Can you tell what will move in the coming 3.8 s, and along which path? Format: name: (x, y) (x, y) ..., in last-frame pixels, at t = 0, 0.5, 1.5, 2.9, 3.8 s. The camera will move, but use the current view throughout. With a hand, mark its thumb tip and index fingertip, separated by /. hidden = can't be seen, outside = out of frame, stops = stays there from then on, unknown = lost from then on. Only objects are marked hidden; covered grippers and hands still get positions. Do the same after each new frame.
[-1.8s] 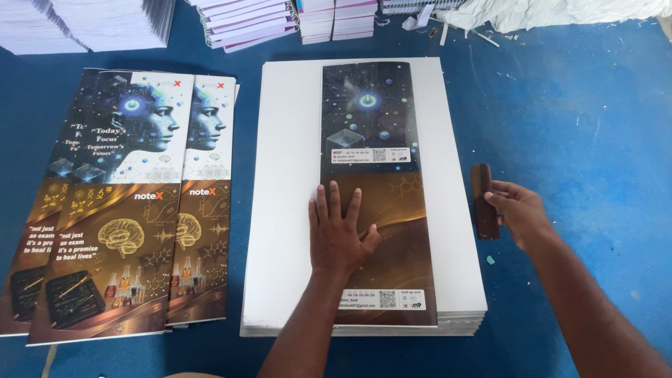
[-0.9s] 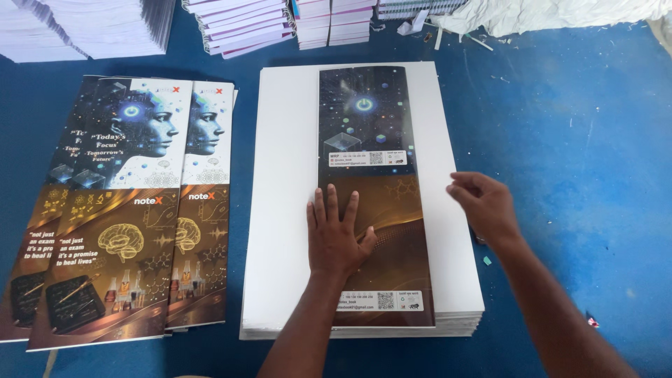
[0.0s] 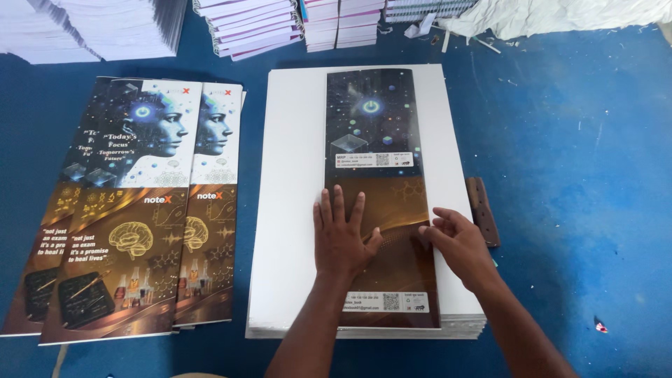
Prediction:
folded printed notebook cover: (378, 191) (379, 192) (377, 194) (367, 187) (312, 182)
left hand: (375, 231)/(358, 194) (376, 230)/(359, 194) (434, 231)/(369, 205) (407, 232)/(370, 198) (296, 224)/(281, 183)
right hand: (424, 230)/(437, 212) (424, 230)/(433, 217) (442, 196)/(421, 207) (441, 199)/(410, 220) (435, 203)/(409, 222)

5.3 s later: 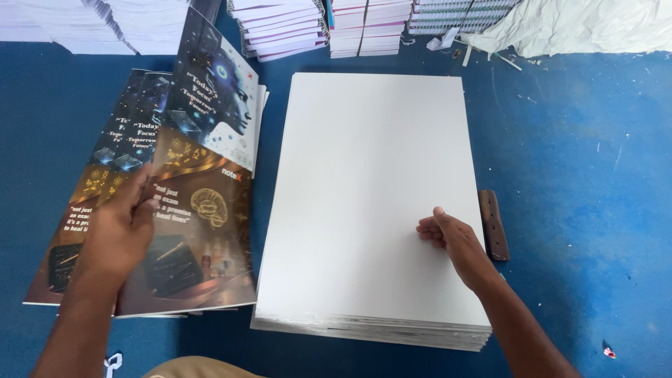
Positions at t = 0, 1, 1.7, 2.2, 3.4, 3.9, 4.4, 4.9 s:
folded printed notebook cover: (197, 173) (171, 178) (179, 182) (212, 182) stops
left hand: (153, 202)/(146, 164) (156, 232)/(125, 198) (168, 228)/(131, 209) (199, 205)/(170, 177) (311, 243)/(286, 210) (316, 244)/(285, 211) stops
right hand: (440, 211)/(420, 226) (438, 211)/(419, 225) (438, 212)/(420, 225) (437, 211)/(418, 224) (435, 213)/(420, 224) (440, 231)/(460, 210) (443, 233)/(478, 237) (449, 233)/(489, 221)

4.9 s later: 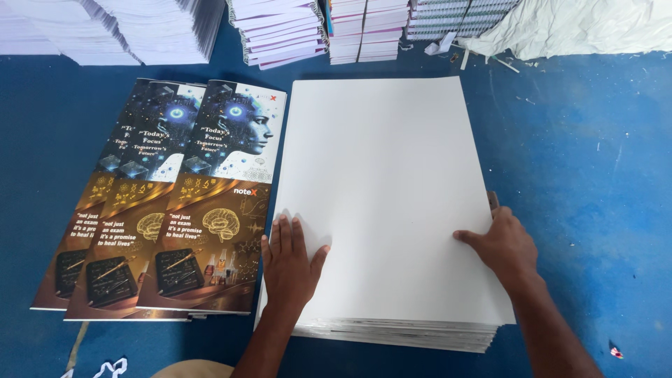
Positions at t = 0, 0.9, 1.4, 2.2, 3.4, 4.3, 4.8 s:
printed notebook cover sheet, white inside: (384, 192) (391, 196) (395, 196) (413, 194) (432, 197) (430, 196) (421, 194)
left hand: (327, 247)/(293, 219) (289, 234)/(270, 223) (292, 236)/(283, 223) (312, 234)/(301, 218) (331, 234)/(322, 218) (339, 237)/(329, 220) (339, 235)/(330, 219)
right hand: (455, 237)/(495, 225) (482, 219)/(492, 212) (493, 220)/(501, 214) (527, 209)/(523, 205) (543, 188)/(544, 174) (527, 177)/(520, 158) (498, 185)/(487, 156)

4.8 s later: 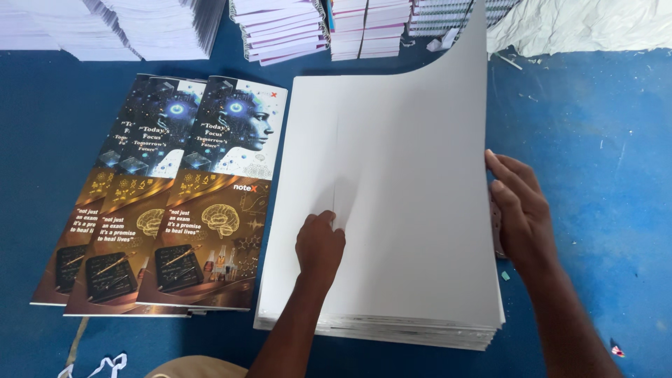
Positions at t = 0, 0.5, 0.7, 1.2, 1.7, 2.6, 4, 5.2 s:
printed notebook cover sheet, white inside: (422, 192) (419, 192) (420, 193) (426, 194) (416, 193) (391, 181) (383, 183) (381, 185)
left hand: (340, 233)/(331, 217) (340, 231)/(335, 209) (338, 229)/(326, 201) (338, 230)/(332, 201) (340, 223)/(331, 203) (345, 196)/(332, 205) (348, 211)/(341, 217) (341, 216)/(314, 196)
right hand: (499, 183)/(489, 154) (469, 187)/(477, 154) (462, 192)/(478, 153) (430, 209)/(453, 162) (406, 211)/(430, 166) (359, 222)/(383, 176) (381, 185)/(399, 152) (377, 191)/(395, 155)

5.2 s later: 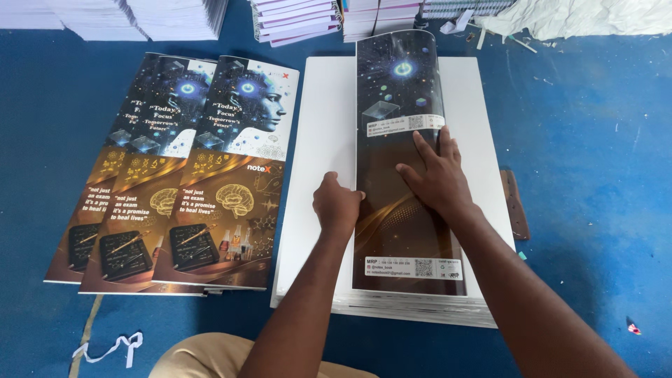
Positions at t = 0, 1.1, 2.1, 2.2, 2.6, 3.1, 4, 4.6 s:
left hand: (362, 194)/(334, 175) (354, 194)/(337, 173) (389, 198)/(376, 172) (393, 199)/(378, 167) (391, 197)/(399, 165) (402, 219)/(397, 164) (397, 229)/(401, 162) (398, 230)/(402, 163)
right hand: (399, 169)/(417, 133) (396, 172)/(415, 136) (399, 171)/(416, 138) (399, 172)/(416, 140) (398, 173)/(416, 145) (401, 172)/(423, 142) (422, 165)/(427, 154) (496, 165)/(495, 176)

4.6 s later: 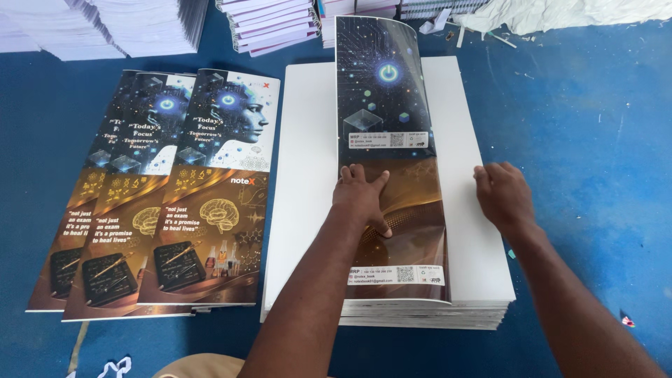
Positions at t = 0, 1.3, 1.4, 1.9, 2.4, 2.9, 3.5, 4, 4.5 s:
brown wooden creasing tool: hidden (507, 154) (488, 151) (429, 193) (425, 219) (433, 211) (433, 183) (432, 168) (429, 155)
right hand: (481, 168)/(481, 178) (506, 165)/(516, 153) (494, 162)/(496, 148) (438, 197)/(428, 180) (429, 228)/(418, 207) (437, 218)/(431, 200) (437, 190)/(434, 170) (435, 176)/(432, 158) (435, 161)/(437, 146)

